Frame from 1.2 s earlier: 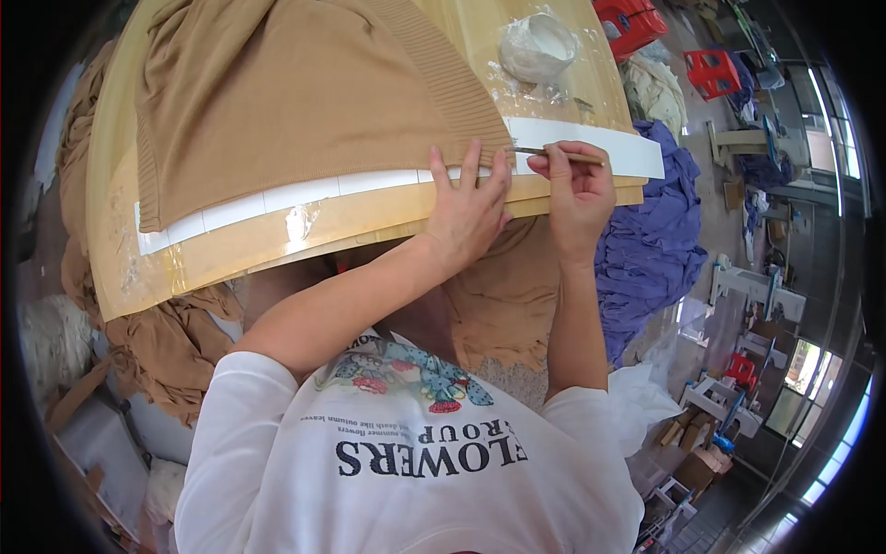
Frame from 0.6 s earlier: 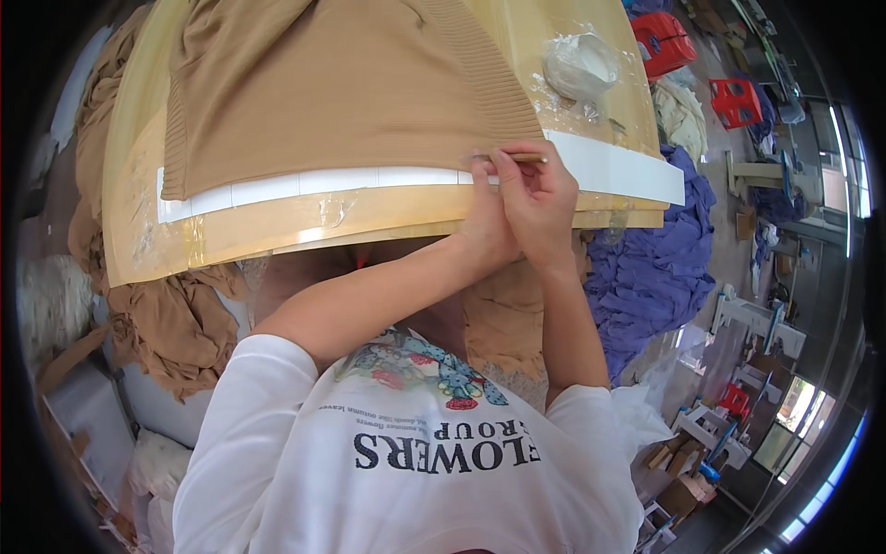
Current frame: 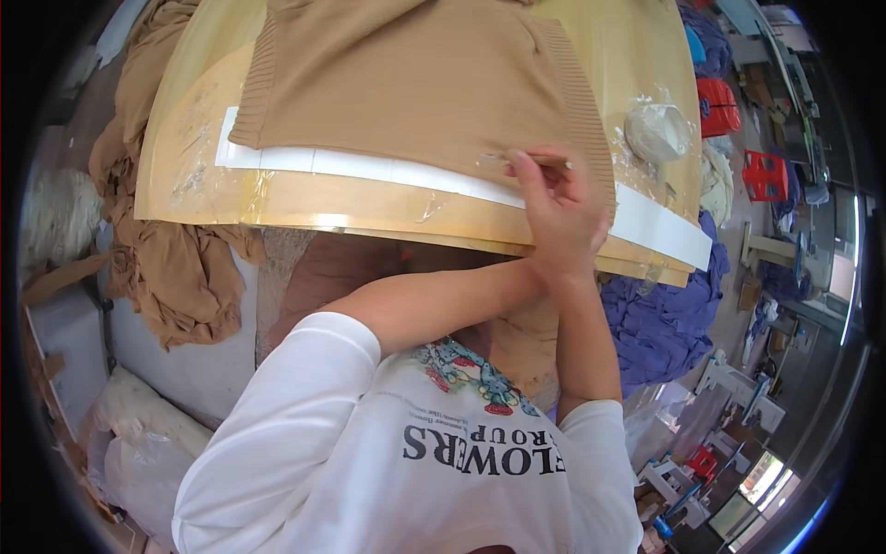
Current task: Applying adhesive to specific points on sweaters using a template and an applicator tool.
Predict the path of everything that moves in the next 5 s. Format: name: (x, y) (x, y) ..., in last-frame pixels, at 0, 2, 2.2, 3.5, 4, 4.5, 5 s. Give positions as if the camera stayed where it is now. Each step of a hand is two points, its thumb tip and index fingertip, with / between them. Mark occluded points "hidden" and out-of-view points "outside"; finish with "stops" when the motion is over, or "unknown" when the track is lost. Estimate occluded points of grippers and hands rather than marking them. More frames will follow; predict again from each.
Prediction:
tan knit sweater: (422, 90) outside (148, 95) hidden hidden hidden hidden
bundle of tan sweaters: (526, 339) (526, 339) (526, 339) (519, 300) (559, 314) (616, 362) (579, 484)
right hand: (506, 160)/(520, 153) (551, 333)/(549, 334) (482, 334)/(471, 335) (464, 318)/(456, 313) (488, 327)/(481, 316) (619, 369)/(617, 348) (639, 499)/(659, 451)

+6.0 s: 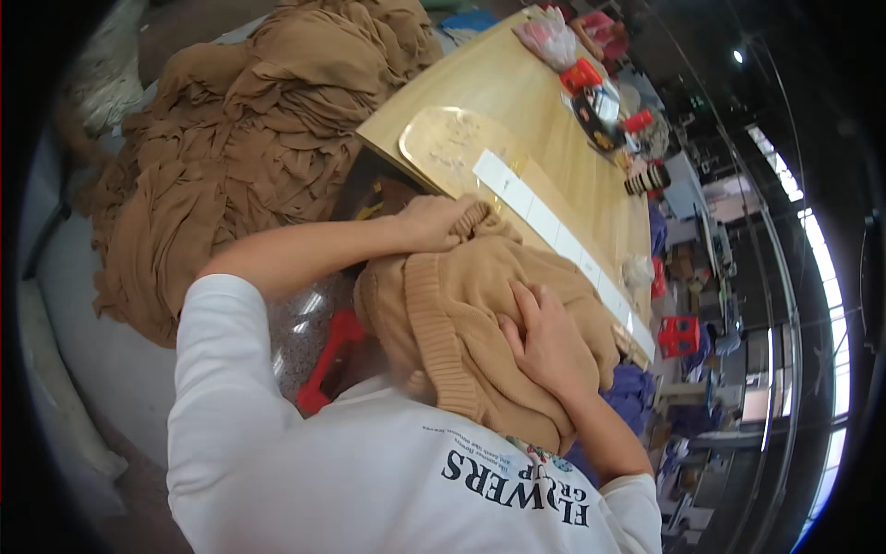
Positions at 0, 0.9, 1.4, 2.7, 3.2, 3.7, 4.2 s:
bundle of tan sweaters: (485, 325) (569, 468) (569, 468) (569, 468) (569, 468) hidden hidden
tan knit sweater: hidden (642, 301) (724, 410) (544, 295) (523, 284) (526, 296) (541, 306)
left hand: (458, 240)/(476, 209) (746, 286)/(752, 278) (595, 373)/(694, 336) (506, 201)/(504, 201) (483, 174)/(476, 176) (478, 175)/(472, 168) (596, 329)/(606, 311)
right hand: (507, 322)/(518, 285) (687, 304)/(725, 275) unknown

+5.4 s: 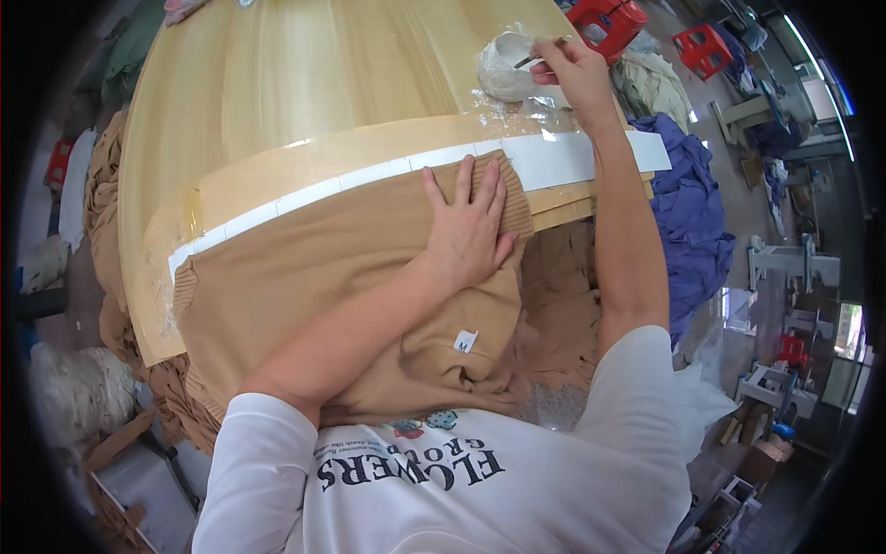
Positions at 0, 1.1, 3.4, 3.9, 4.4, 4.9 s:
thin applicator tool: (534, 58) (441, 170) hidden (381, 32) (454, 110) (475, 138)
tan knit sweater: (353, 284) (343, 299) (316, 257) (310, 222) (300, 30) (260, 151)
left hand: (511, 234)/(499, 180) (518, 234)/(511, 184) (291, 428)/(293, 404) unknown
right hand: (547, 43)/(540, 52) (442, 175)/(446, 164) unknown

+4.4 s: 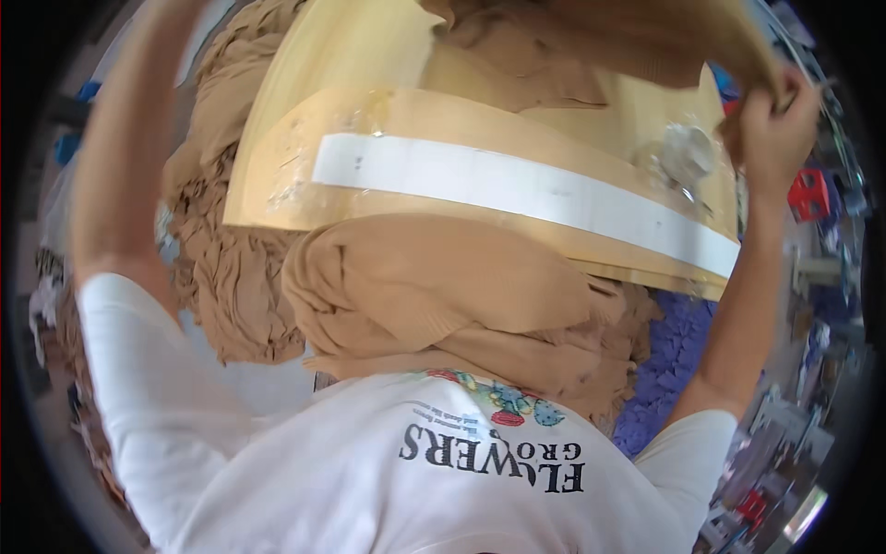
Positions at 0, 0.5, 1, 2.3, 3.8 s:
thin applicator tool: (687, 179) (660, 201) (661, 200) (714, 222) (687, 228)
tan knit sweater: (595, 42) (494, 102) (507, 111) (497, 115) (529, 123)
right hand: (766, 87)/(780, 69) (635, 234)/(633, 218) (638, 239)/(637, 216) (687, 225)/(693, 213) (668, 225)/(677, 220)

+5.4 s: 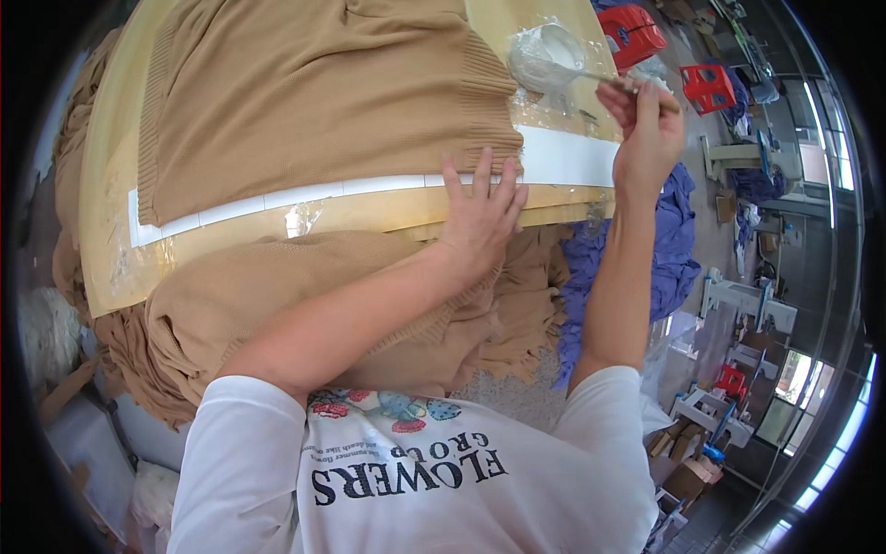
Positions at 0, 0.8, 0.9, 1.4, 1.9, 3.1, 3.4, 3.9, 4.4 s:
thin applicator tool: (626, 87) (485, 157) (464, 154) (374, 149) (250, 158) hidden hidden hidden hidden
tan knit sweater: (325, 104) (320, 108) (327, 104) (303, 104) (316, 81) (298, 73) (112, 148) hidden hidden
tan knit sweater: hidden hidden hidden hidden hidden hidden hidden (224, 329) (245, 422)
left hand: (514, 226)/(521, 185) (513, 223)/(516, 180) (509, 219)/(517, 179) (491, 181)/(501, 157) (543, 201)/(543, 172) (191, 9)/(192, 4) unknown
right hand: (642, 78)/(631, 80) (487, 154)/(492, 147) (461, 154)/(465, 151) (370, 156)/(373, 146) (242, 171)/(245, 159) (491, 76)/(506, 19) (261, 314)/(234, 276) (259, 318)/(235, 315) outside

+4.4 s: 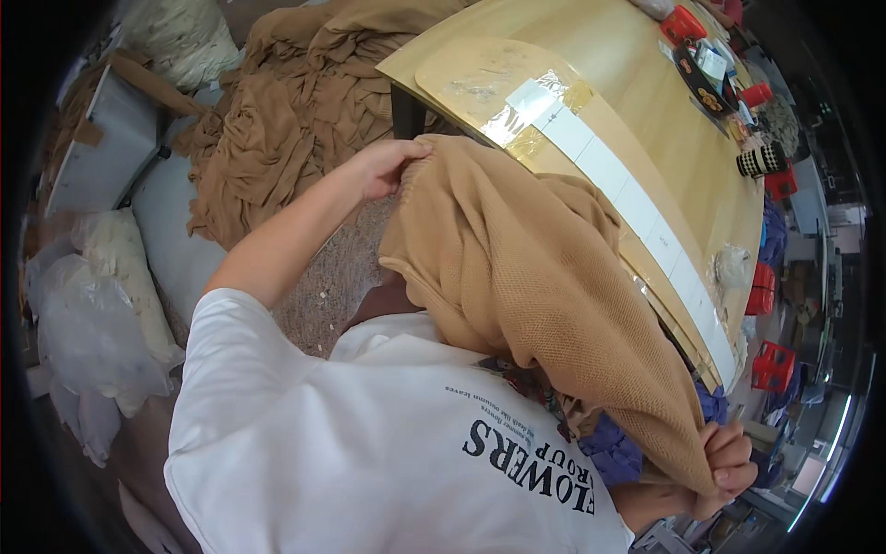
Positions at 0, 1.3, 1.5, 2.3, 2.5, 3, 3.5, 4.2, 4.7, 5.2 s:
thin applicator tool: hidden hidden hidden hidden hidden hidden hidden (735, 254) (741, 263) (746, 272)
tan knit sweater: (547, 284) (583, 254) (621, 215) (598, 265) (580, 242) (568, 248) (580, 253) (604, 250) (602, 247) (589, 254)
left hand: (430, 145)/(438, 152) (529, 175)/(574, 81) (679, 116)/(689, 120) (543, 166)/(535, 168) (545, 117)/(539, 124) (533, 116)/(522, 112) (530, 113)/(518, 109) (667, 313)/(686, 302) (666, 321)/(681, 305) (667, 340)/(685, 312)
right hand: (705, 484)/(713, 482) (659, 230)/(666, 215) (664, 257)/(670, 253) (750, 368)/(748, 368) (720, 311)/(716, 303) (692, 301)/(696, 304) (700, 318)/(696, 320) (688, 302)/(685, 307) (729, 269)/(743, 267) (756, 271)/(747, 274)

